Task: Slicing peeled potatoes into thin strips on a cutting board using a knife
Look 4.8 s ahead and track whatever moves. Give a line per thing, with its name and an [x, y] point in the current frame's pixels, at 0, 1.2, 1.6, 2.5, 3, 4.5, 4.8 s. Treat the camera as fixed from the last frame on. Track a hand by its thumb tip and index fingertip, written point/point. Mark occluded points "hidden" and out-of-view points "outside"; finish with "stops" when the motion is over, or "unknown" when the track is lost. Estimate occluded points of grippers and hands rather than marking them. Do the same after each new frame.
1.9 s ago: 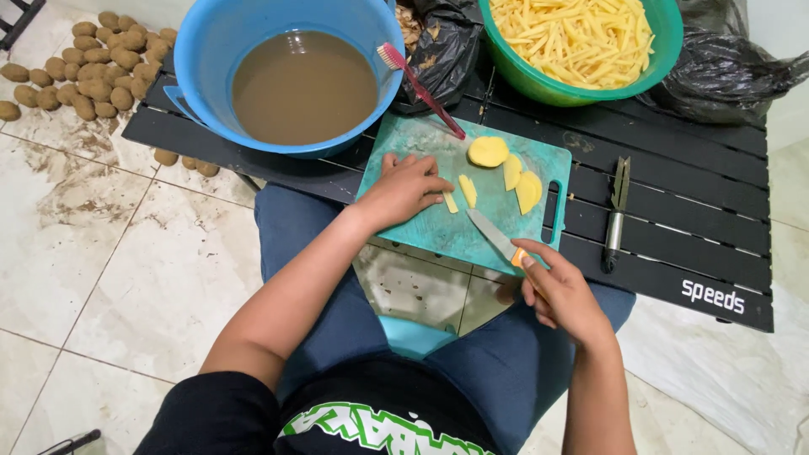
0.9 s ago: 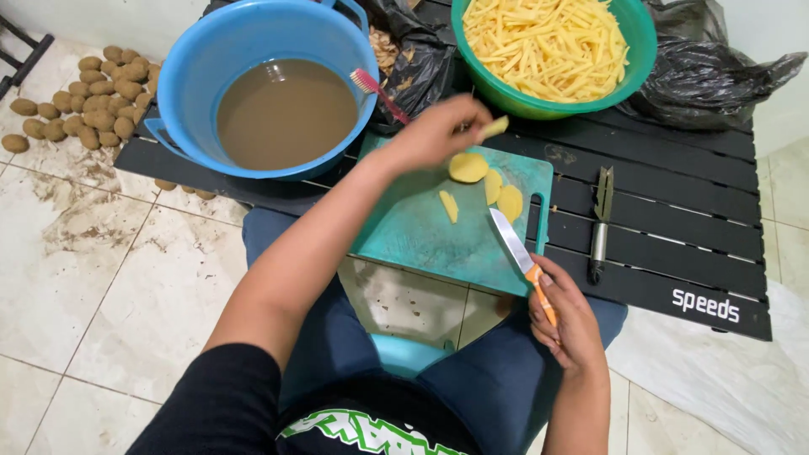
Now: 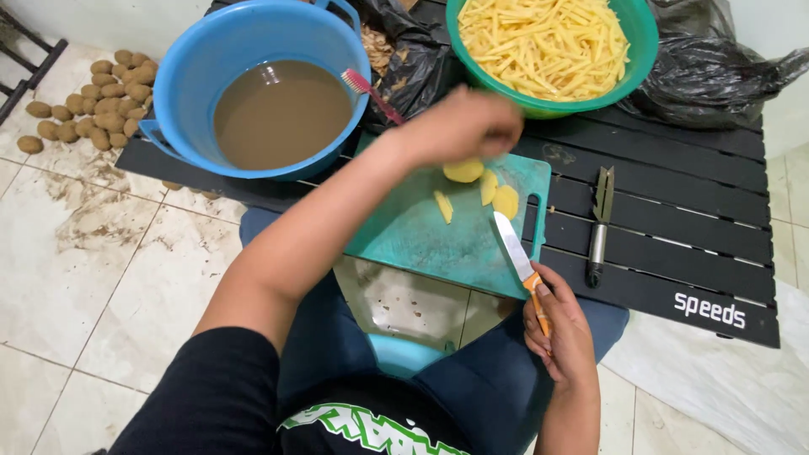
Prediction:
orange-handled knife: [527, 274] [464, 249] [487, 222] [548, 150] [550, 227] [458, 237] [436, 248]
narrow cut potato piece: [444, 206] [430, 208] [456, 171] hidden hidden hidden hidden
half-moon potato slice: [488, 187] [488, 187] [488, 187] [488, 187] [486, 191] [423, 214] [419, 222]
left hand: [497, 149]/[500, 143] [414, 216]/[417, 203] [441, 177]/[446, 165] [482, 133]/[500, 115] [478, 181]/[491, 178] [415, 225]/[417, 214] [418, 229]/[420, 223]
right hand: [543, 288]/[531, 264] [480, 255]/[471, 236] [505, 227]/[496, 205] [535, 178]/[542, 150] [544, 250]/[558, 222] [467, 264]/[468, 237] [451, 270]/[450, 243]

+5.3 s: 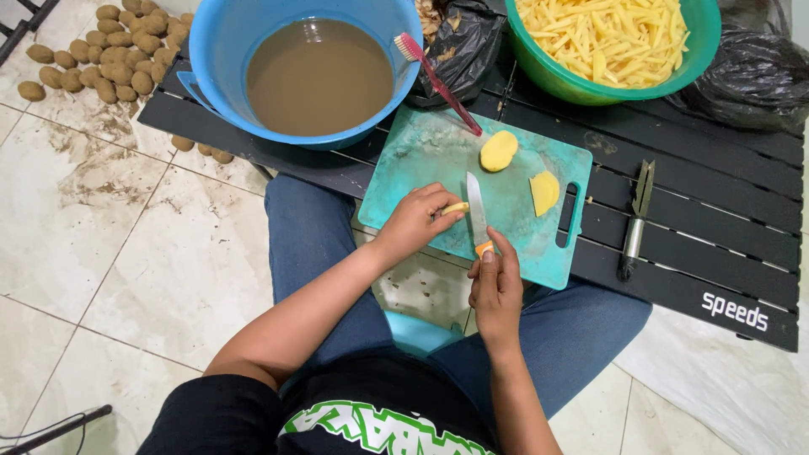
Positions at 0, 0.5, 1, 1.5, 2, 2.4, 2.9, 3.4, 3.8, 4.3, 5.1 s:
orange-handled knife: [480, 235] [487, 240] [480, 247] [500, 244] [488, 238] [484, 238] [473, 226] [487, 254] [488, 251] [482, 243] [478, 259]
left hand: [461, 218]/[460, 211] [458, 217]/[461, 207] [457, 220]/[457, 209] [455, 205]/[456, 209] [451, 219]/[450, 198] [453, 219]/[451, 199] [452, 219]/[451, 198] [453, 216]/[449, 197] [437, 221]/[443, 196] [454, 229]/[451, 197] [450, 231]/[443, 189]
right hand: [494, 256]/[491, 231] [502, 262]/[500, 236] [494, 266]/[490, 241] [512, 266]/[511, 242] [493, 256]/[490, 230] [491, 254]/[487, 226] [479, 252]/[475, 229] [495, 275]/[490, 248] [495, 270]/[490, 243] [490, 263]/[484, 235] [484, 280]/[477, 253]

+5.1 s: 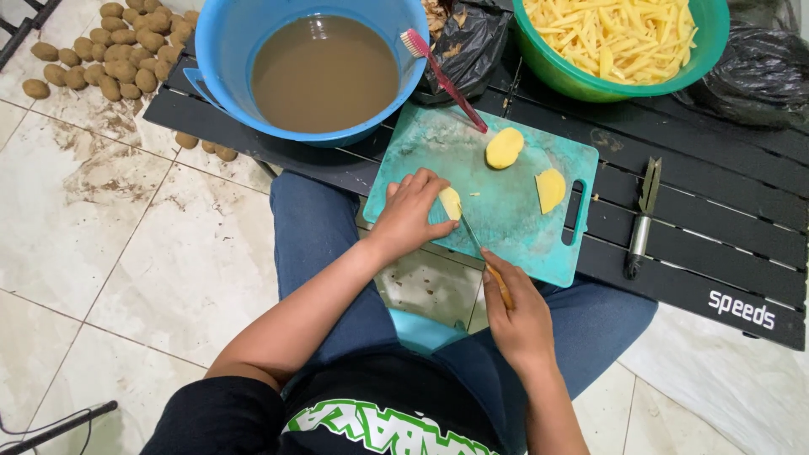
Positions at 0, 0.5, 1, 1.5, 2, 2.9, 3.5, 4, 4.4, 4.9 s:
orange-handled knife: [482, 257] [480, 254] [491, 254] [503, 246] [505, 247] [515, 250] [517, 248] [518, 255] [539, 256] [542, 257]
left hand: [454, 228]/[447, 186] [453, 226]/[446, 186] [453, 227]/[445, 187] [444, 225]/[459, 184] [443, 224]/[458, 185] [445, 223]/[455, 188] [453, 217]/[452, 212] [479, 202]/[476, 194] [478, 193]/[475, 190] [506, 54]/[505, 53]
right hand: [487, 277]/[481, 250] [483, 272]/[478, 251] [497, 283]/[490, 257] [512, 267]/[500, 244] [513, 267]/[502, 248] [534, 259]/[521, 239] [535, 259]/[525, 237] [536, 265]/[524, 244] [559, 269]/[548, 246] [559, 270]/[547, 248]

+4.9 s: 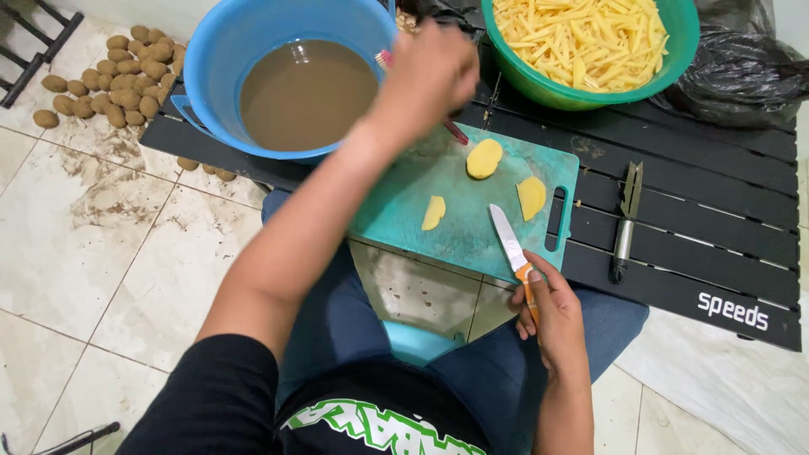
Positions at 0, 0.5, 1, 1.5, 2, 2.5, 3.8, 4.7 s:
orange-handled knife: [518, 263] [520, 264] [515, 263] [483, 249] [483, 247] [489, 245] [483, 245] [474, 217]
half-moon potato slice: [434, 212] [434, 212] [434, 212] [432, 210] [432, 211] [427, 223] [459, 204] [459, 201]
left hand: [466, 70]/[464, 69] [475, 32]/[476, 8] [450, 185]/[473, 156] [419, 227]/[426, 193] [425, 236]/[430, 195] [440, 234]/[424, 206] [447, 220]/[449, 200] [450, 215]/[446, 201]
right hand: [535, 275]/[524, 254] [537, 276]/[528, 254] [528, 276]/[522, 254] [490, 267]/[488, 240] [492, 265]/[488, 239] [498, 265]/[495, 238] [492, 263]/[486, 240] [480, 234]/[473, 213]

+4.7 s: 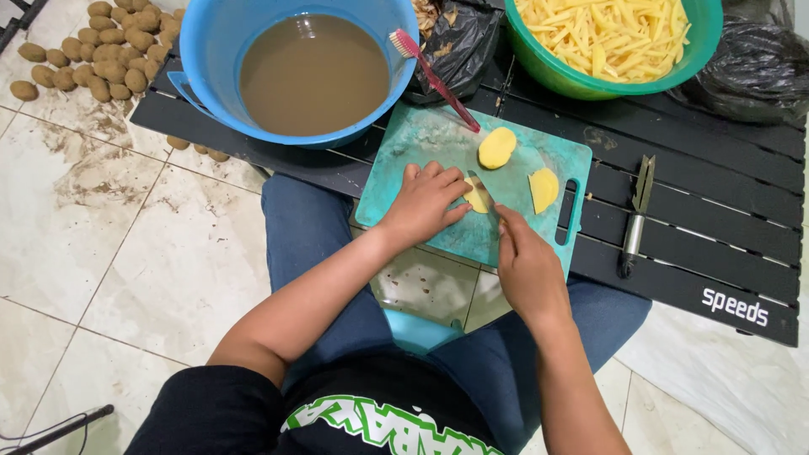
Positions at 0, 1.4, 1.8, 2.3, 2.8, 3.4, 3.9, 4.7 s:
orange-handled knife: [496, 212] [496, 206] [496, 209] [517, 253] [497, 212] [499, 232] [520, 245] [492, 228]
right hand: [503, 230]/[494, 208] [508, 222]/[499, 201] [507, 222]/[497, 198] [525, 271]/[512, 250] [507, 228]/[496, 204] [512, 250]/[498, 228] [532, 264]/[520, 240] [499, 244]/[490, 221]

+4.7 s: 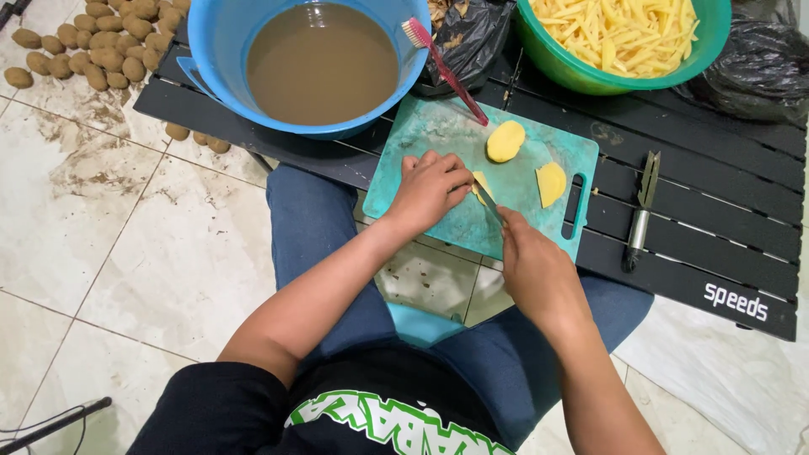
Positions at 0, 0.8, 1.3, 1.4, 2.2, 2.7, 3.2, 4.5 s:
orange-handled knife: [501, 220] [507, 239] [554, 235] [557, 235] [534, 221] [653, 73] [609, 125] [585, 246]
wide potato slice: [551, 183] [551, 183] [551, 183] [551, 183] [551, 183] [551, 183] [551, 183] [520, 194]
left hand: [468, 192]/[464, 190] [471, 195]/[469, 193] [462, 189]/[473, 174] [466, 196]/[474, 176] [466, 181]/[467, 165] [459, 170]/[462, 164] [464, 170]/[462, 166] [495, 203]/[502, 190]
right hand: [507, 236]/[498, 213] [516, 265]/[506, 237] [576, 246]/[568, 223] [579, 244]/[571, 231] [555, 225]/[548, 219] [638, 98]/[661, 79] [588, 153]/[606, 138] [583, 265]/[594, 257]

